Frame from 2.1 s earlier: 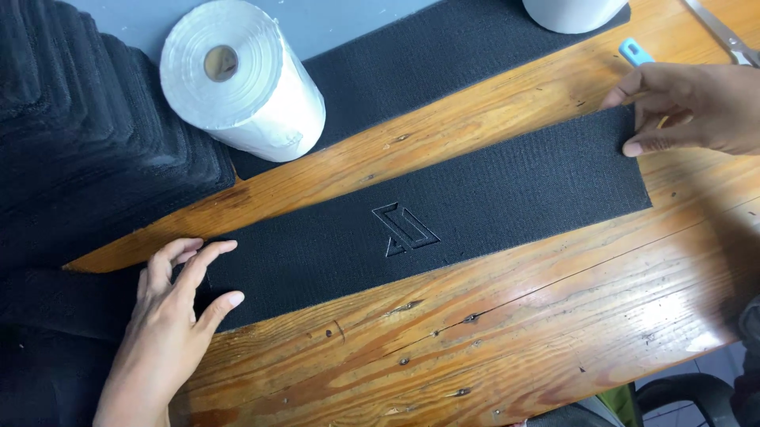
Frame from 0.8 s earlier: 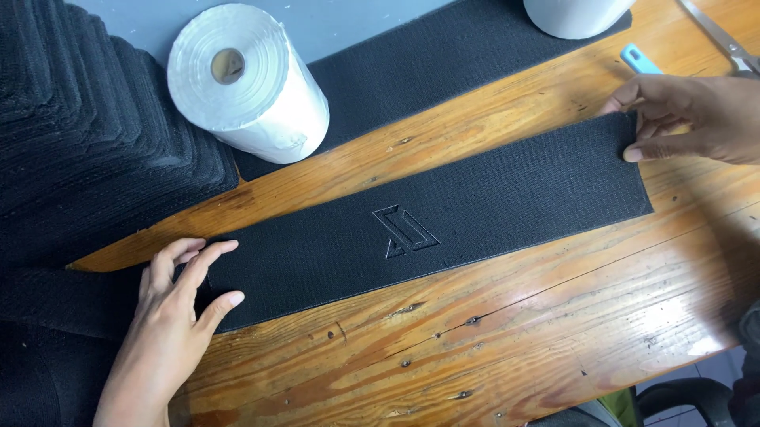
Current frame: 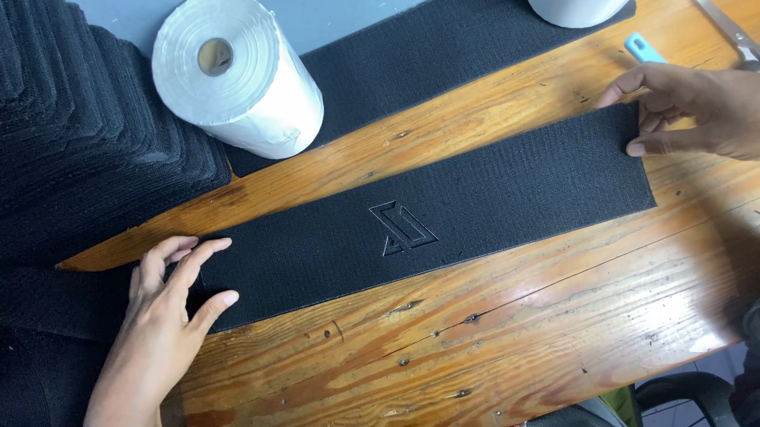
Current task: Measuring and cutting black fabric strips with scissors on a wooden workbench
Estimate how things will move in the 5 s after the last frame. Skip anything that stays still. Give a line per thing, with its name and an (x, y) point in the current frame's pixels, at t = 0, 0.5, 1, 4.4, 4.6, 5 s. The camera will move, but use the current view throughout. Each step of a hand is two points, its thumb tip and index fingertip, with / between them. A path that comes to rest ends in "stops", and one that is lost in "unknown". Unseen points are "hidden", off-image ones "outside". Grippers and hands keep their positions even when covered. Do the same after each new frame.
black fabric strip with logo: (420, 222) (421, 222) (422, 221) (488, 175) (478, 189) (478, 187)
left hand: (232, 296)/(225, 244) (232, 297)/(225, 244) (232, 296)/(225, 243) (320, 297)/(303, 240) (319, 298)/(302, 240) (315, 302)/(294, 246)
right hand: (634, 152)/(601, 106) (636, 150)/(601, 106) (634, 152)/(610, 101) (597, 87)/(574, 3) (497, 130)/(466, 58) (329, 267)/(292, 222)

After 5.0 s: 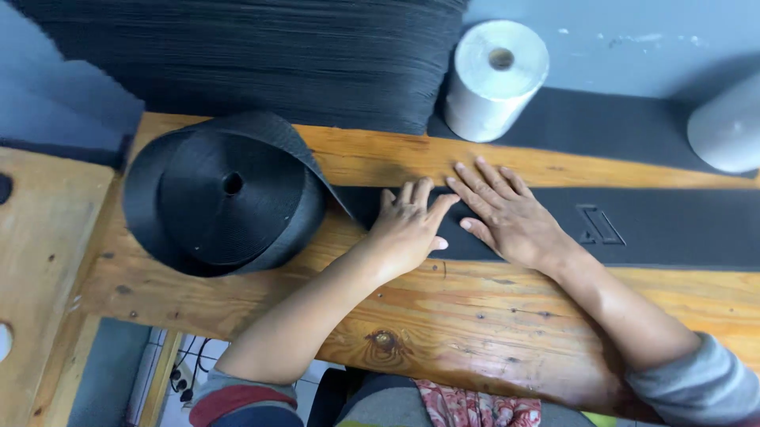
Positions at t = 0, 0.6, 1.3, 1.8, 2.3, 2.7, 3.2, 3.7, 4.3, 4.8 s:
large roll of black fabric: (230, 192) (229, 192) (182, 180) stops
left hand: (441, 245)/(452, 201) (278, 246)/(237, 207) (165, 278)/(176, 230) (419, 208)/(420, 180) (414, 206)/(412, 191) (412, 212)/(413, 183) (419, 191)/(414, 193) (436, 184)/(427, 194) (438, 200)/(425, 193) (434, 198)/(422, 192)
right hand: (461, 228)/(452, 186) (464, 227)/(450, 184) (463, 227)/(450, 184) (461, 228)/(451, 186) (460, 228)/(451, 186) (460, 228)/(450, 186) (460, 228)/(450, 186) (460, 227)/(450, 183) (462, 226)/(456, 182) (531, 211)/(523, 181)

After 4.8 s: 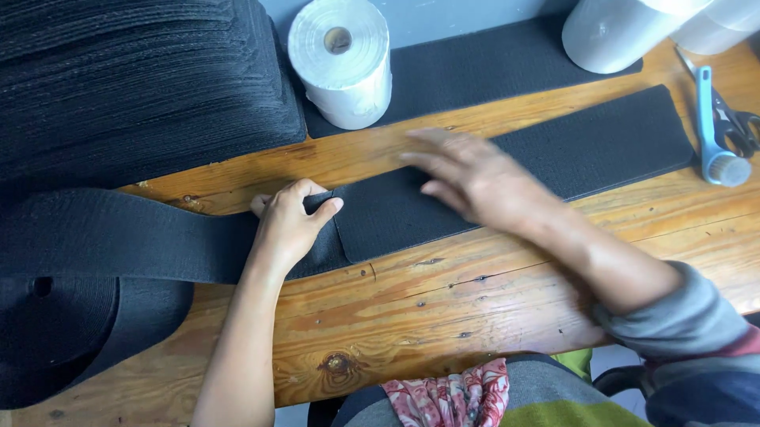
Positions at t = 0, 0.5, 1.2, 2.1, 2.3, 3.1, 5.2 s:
clear tape roll with green core: (734, 9) hidden hidden hidden hidden hidden (737, 80)
right hand: (428, 186)/(409, 158) (605, 142)/(589, 99) (598, 143)/(585, 104) (597, 145)/(585, 107) (598, 146)/(585, 107) (597, 147)/(585, 107) (715, 145)/(728, 122)

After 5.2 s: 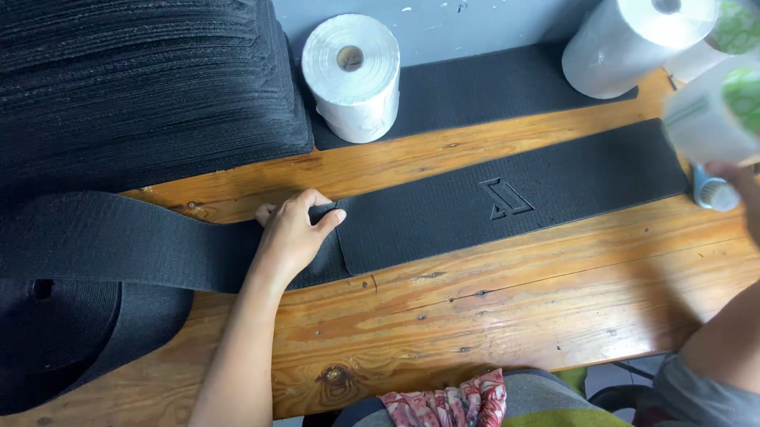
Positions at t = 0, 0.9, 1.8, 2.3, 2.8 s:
clear tape roll with green core: (721, 109) (644, 155) stops
right hand: (701, 170)/(713, 149) (739, 163)/(735, 158) (680, 168)/(678, 167) (652, 216)/(666, 176) (642, 209)/(667, 175)

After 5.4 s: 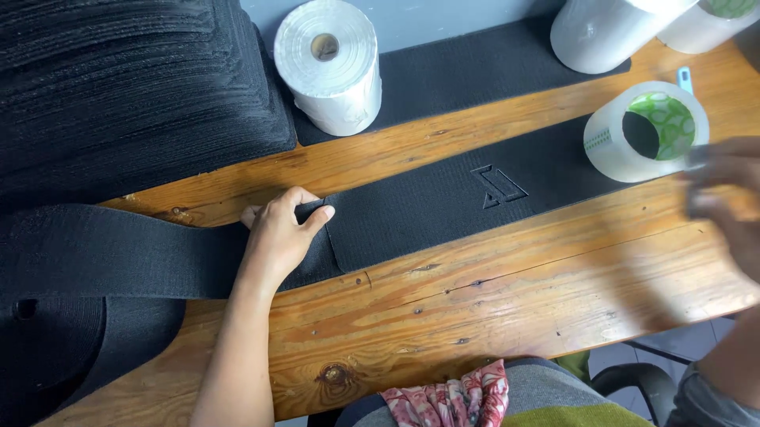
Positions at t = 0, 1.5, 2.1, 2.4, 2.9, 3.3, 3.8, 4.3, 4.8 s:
black fabric strip with logo: (506, 185) (538, 167) (566, 153) (564, 151) (563, 152) (564, 151) (562, 153) stops
large roll of black fabric: (37, 313) outside (9, 329) (13, 323) (13, 324) (13, 324) (13, 324) (34, 318) (38, 316)
black-handled scissors: (701, 178) (559, 131) (601, 120) (485, 137) (457, 144) stops
left hand: (328, 209)/(317, 208) (374, 197)/(361, 198) (402, 183)/(387, 185) (402, 181)/(387, 177) (400, 181)/(386, 172) (396, 179)/(393, 162) (394, 175)/(399, 165) (393, 173)/(391, 171) (395, 181)/(387, 170)
right hand: (663, 193)/(659, 172) (576, 144)/(560, 117) (592, 128)/(591, 113) (462, 185)/(458, 186) (434, 175)/(429, 189) (435, 177)/(430, 190) stops

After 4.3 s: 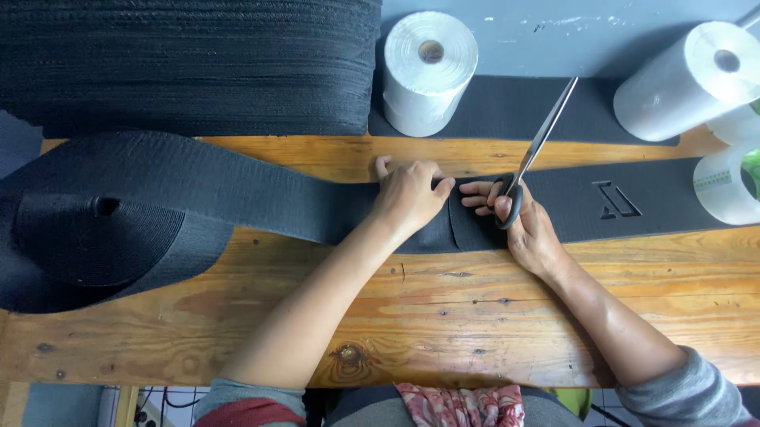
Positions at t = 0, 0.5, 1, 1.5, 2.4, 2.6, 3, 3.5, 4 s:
black fabric strip with logo: (615, 200) (614, 199) (593, 202) (586, 203) (608, 199) stops
black-handled scissors: (522, 170) (526, 168) (640, 123) (628, 129) (522, 192) (514, 196) (517, 195) (513, 196) (520, 196)
left hand: (449, 181)/(444, 179) (449, 188)/(441, 178) (453, 187)/(446, 186) (453, 186)/(448, 188) (456, 183)/(457, 179) (455, 184)/(455, 180) (456, 183)/(463, 167) (456, 184)/(461, 170) (455, 185)/(455, 175)
right hand: (497, 193)/(486, 204) (505, 193)/(490, 202) (616, 146)/(594, 155) (602, 149)/(587, 158) (511, 211)/(489, 228) (497, 219)/(479, 234) (500, 219)/(479, 231) (494, 221)/(475, 233) (500, 221)/(481, 231)

